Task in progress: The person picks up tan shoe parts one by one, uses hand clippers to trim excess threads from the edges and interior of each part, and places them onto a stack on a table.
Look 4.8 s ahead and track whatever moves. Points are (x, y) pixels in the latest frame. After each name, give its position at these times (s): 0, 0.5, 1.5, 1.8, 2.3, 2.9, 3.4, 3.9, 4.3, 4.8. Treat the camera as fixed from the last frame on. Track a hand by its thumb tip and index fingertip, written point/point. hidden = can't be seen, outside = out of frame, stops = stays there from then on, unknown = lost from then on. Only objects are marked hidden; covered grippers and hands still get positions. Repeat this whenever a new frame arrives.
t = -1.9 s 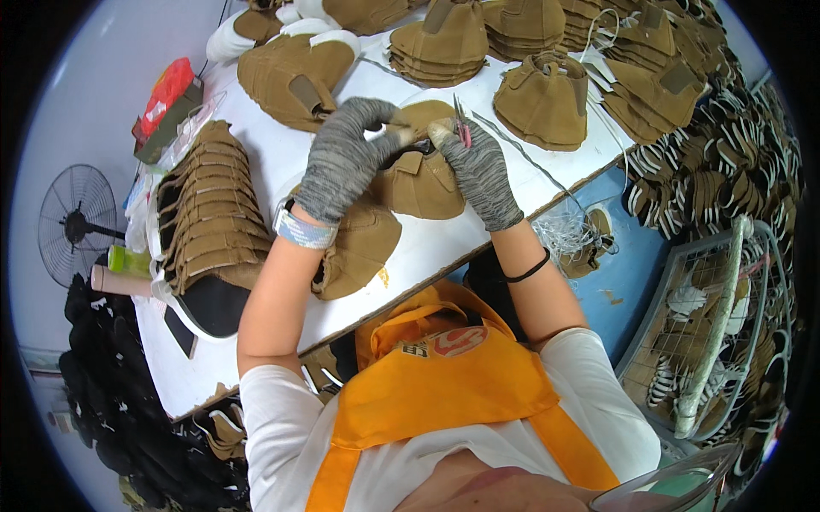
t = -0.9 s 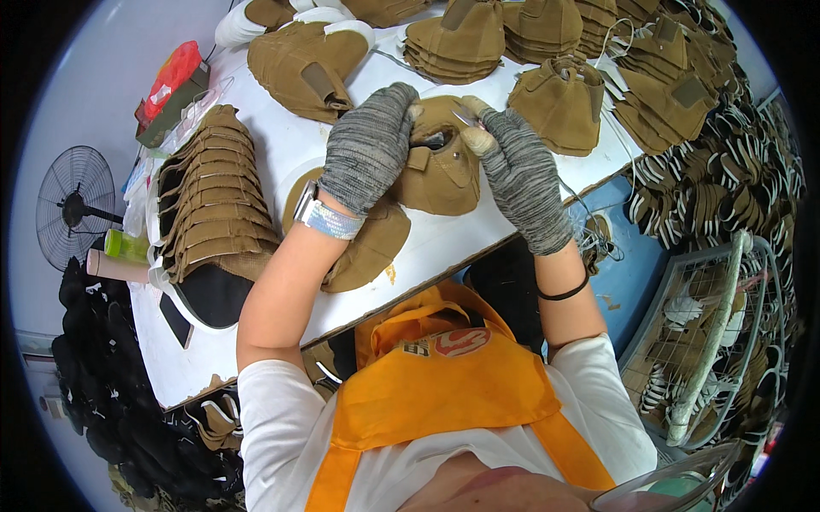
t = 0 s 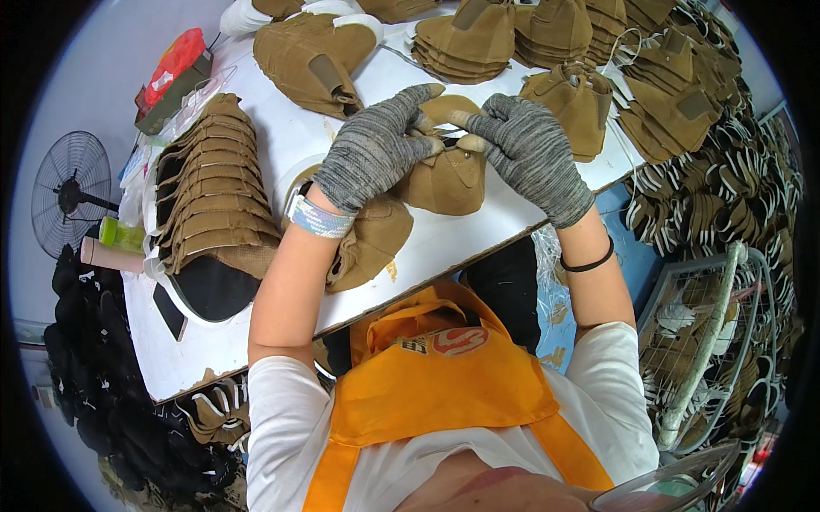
pink-handled thread clippers: (451, 131) (476, 112) (523, 165) stops
tan shoe upper: (446, 166) (448, 162) (435, 104) (444, 75) (513, 138) (437, 162) (341, 210) (386, 179) (397, 189) (383, 214)
stack of tan shoe uppers: (368, 238) (368, 238) (368, 238) (368, 238) (368, 238) (368, 238) (368, 238) (368, 238) (368, 238) (336, 165)
left hand: (435, 148)/(435, 93) (430, 141)/(430, 97) (368, 67)/(371, 58) (350, 107)/(351, 73) (466, 242)/(416, 156) (403, 252)/(372, 172) (284, 270)/(292, 240) (383, 268)/(319, 202) (392, 220)/(364, 153) (376, 241)/(355, 195)
right hand: (469, 144)/(464, 115) (485, 123)/(476, 101) (490, 159)/(480, 157) (504, 135)/(482, 109) (530, 158)/(512, 136) (474, 157)/(458, 142) (389, 182)/(387, 183) (447, 154)/(440, 167) (440, 171)/(450, 162) (415, 166)/(401, 161)

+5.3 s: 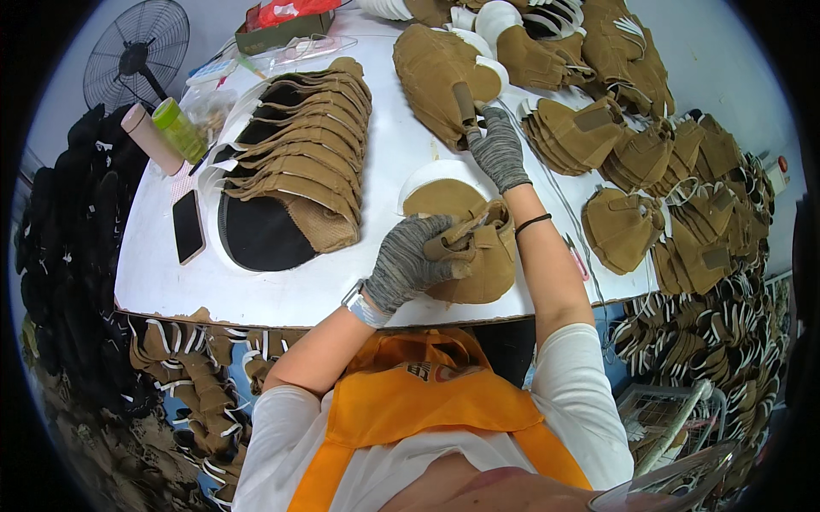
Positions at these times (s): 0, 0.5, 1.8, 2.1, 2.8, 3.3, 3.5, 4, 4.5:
tan shoe upper: (471, 243) (469, 241) (492, 275) stops
tan shoe upper: (451, 90) (466, 97) (587, 172) (586, 172) (596, 186) (566, 151) (578, 165) (618, 202) (593, 235)
left hand: (471, 275)/(452, 223) (467, 271)/(457, 227) (505, 188)/(509, 142) (513, 192)/(513, 159) (528, 146)/(529, 132) (513, 126)/(516, 108) (508, 126)/(510, 105) (573, 190)/(577, 147) (569, 245)/(566, 231)
right hand: (473, 129)/(480, 106) (516, 100)/(519, 94) (572, 286)/(634, 226) (583, 271)/(614, 251) (640, 251)/(628, 234) (656, 255)/(636, 237) (610, 256)/(577, 249) (633, 257)/(620, 237) (578, 265)/(568, 254)

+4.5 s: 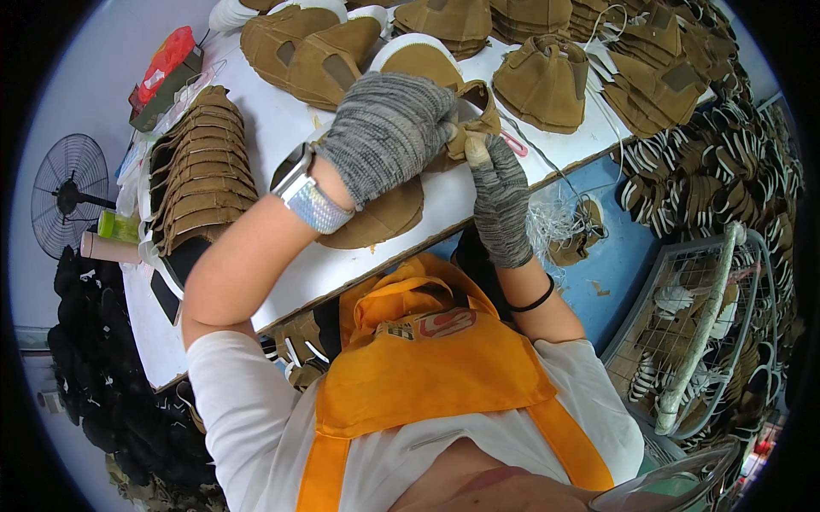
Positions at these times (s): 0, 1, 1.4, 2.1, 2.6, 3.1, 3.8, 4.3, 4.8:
pink-handled thread clippers: (512, 143) (537, 119) (495, 132) (466, 136) (464, 130) (462, 127) hidden hidden hidden
tan shoe upper: (451, 102) (468, 133) (454, 136) (460, 130) (459, 130) (455, 132) (456, 128) (447, 123) (448, 123)
left hand: (442, 129)/(434, 116) (453, 123)/(448, 112) (452, 124)/(448, 111) (444, 118)/(437, 110) (446, 117)/(439, 111) (448, 117)/(441, 111) (430, 95)/(427, 82) (393, 289)/(406, 272) (450, 270)/(454, 238)
right hand: (471, 144)/(461, 138) (530, 141)/(528, 123) (472, 145)/(477, 129) (474, 152)/(476, 138) (479, 143)/(482, 124) (472, 142)/(471, 120) (515, 138)/(515, 116) (510, 129)/(508, 112) (531, 110)/(524, 105)

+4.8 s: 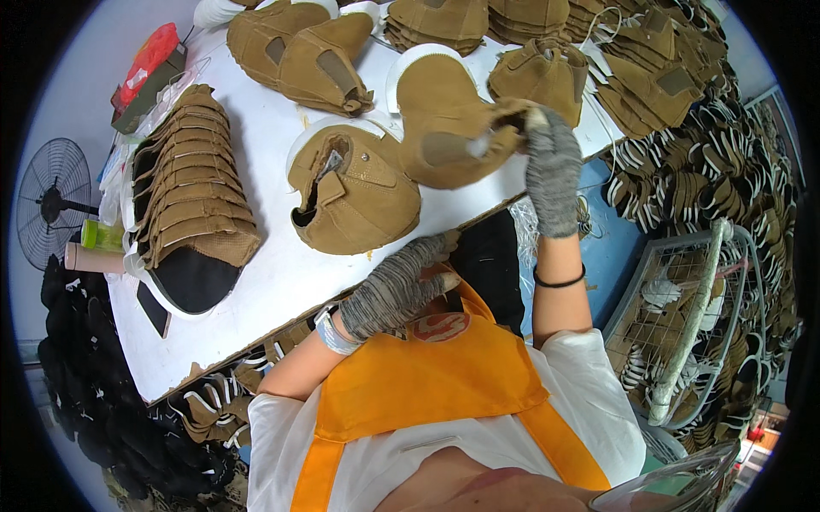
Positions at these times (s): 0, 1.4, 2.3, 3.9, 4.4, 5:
tan shoe upper: (451, 125) (501, 119) (575, 136) (570, 121) (538, 110) (312, 159)
left hand: (452, 276)/(453, 242) (489, 152)/(490, 131) (510, 167)/(512, 146) (509, 210)/(489, 158) (484, 208)/(460, 152) (317, 300)/(268, 231)
right hand: (535, 115)/(526, 109) (556, 179)/(591, 132) (587, 217)/(663, 176) (506, 191)/(527, 164) (521, 158)/(545, 134) (351, 172)/(425, 50)

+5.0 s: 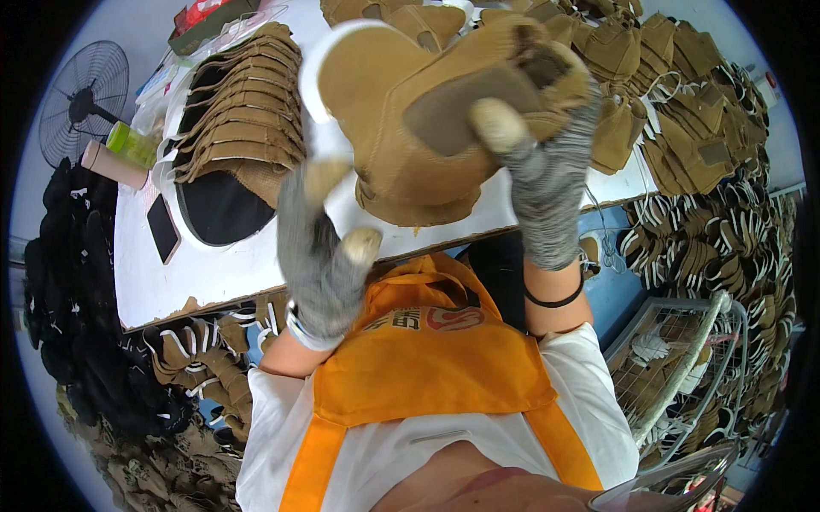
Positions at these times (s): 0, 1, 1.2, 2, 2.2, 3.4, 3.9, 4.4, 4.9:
pink-handled thread clippers: hidden (556, 154) (556, 154) (556, 154) (556, 154) (556, 154) (556, 154) (556, 154) (533, 153)
tan shoe upper: (436, 115) (418, 154) (405, 167) (401, 173) (406, 173) (400, 171) (406, 171) (400, 166) (398, 171)
left hand: (401, 246)/(363, 167) (407, 177)/(391, 127) (401, 201)/(373, 146) (410, 213)/(372, 149) (412, 213)/(373, 150) (410, 216)/(375, 153) (404, 218)/(371, 156) (378, 111)/(382, 110) (368, 111)/(389, 108)
right hand: (470, 139)/(547, 64) (471, 137)/(444, 124) (457, 145)/(434, 132) (410, 116)/(401, 97) (427, 104)/(410, 77) (418, 118)/(409, 85) (461, 71)/(448, 53) (562, 144)/(569, 138) (542, 160)/(545, 149)

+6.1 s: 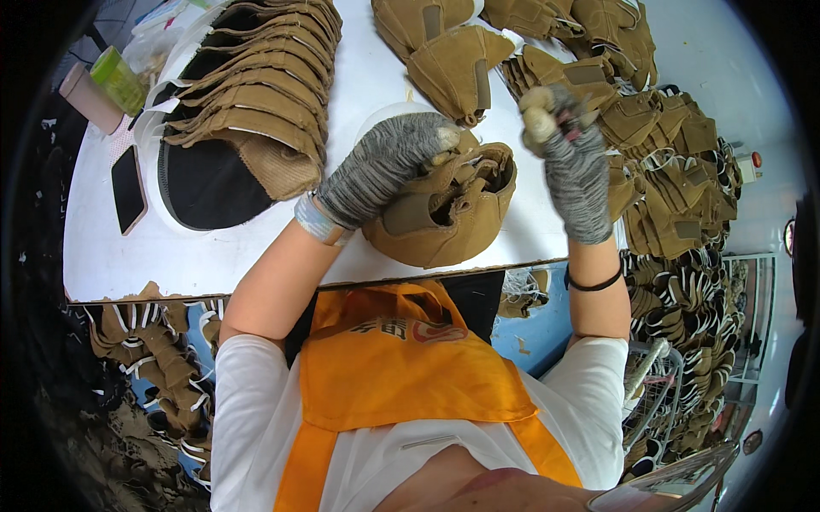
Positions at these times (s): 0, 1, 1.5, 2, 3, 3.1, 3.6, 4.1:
pink-handled thread clippers: (568, 128) (488, 147) (489, 147) (508, 138) (516, 152) (561, 145) (534, 174) (554, 188)
left hand: (450, 136)/(460, 134) (450, 143)/(460, 140) (450, 140)/(462, 146) (452, 143)/(466, 148) (447, 150)/(461, 144) (446, 150)/(461, 146) (444, 147)/(453, 139) (428, 138)/(437, 130)
right hand: (524, 124)/(519, 104) (509, 161)/(499, 139) (508, 158)/(501, 139) (522, 150)/(513, 131) (508, 153)/(499, 123) (533, 142)/(529, 109) (528, 179)/(534, 170) (476, 109)/(490, 86)

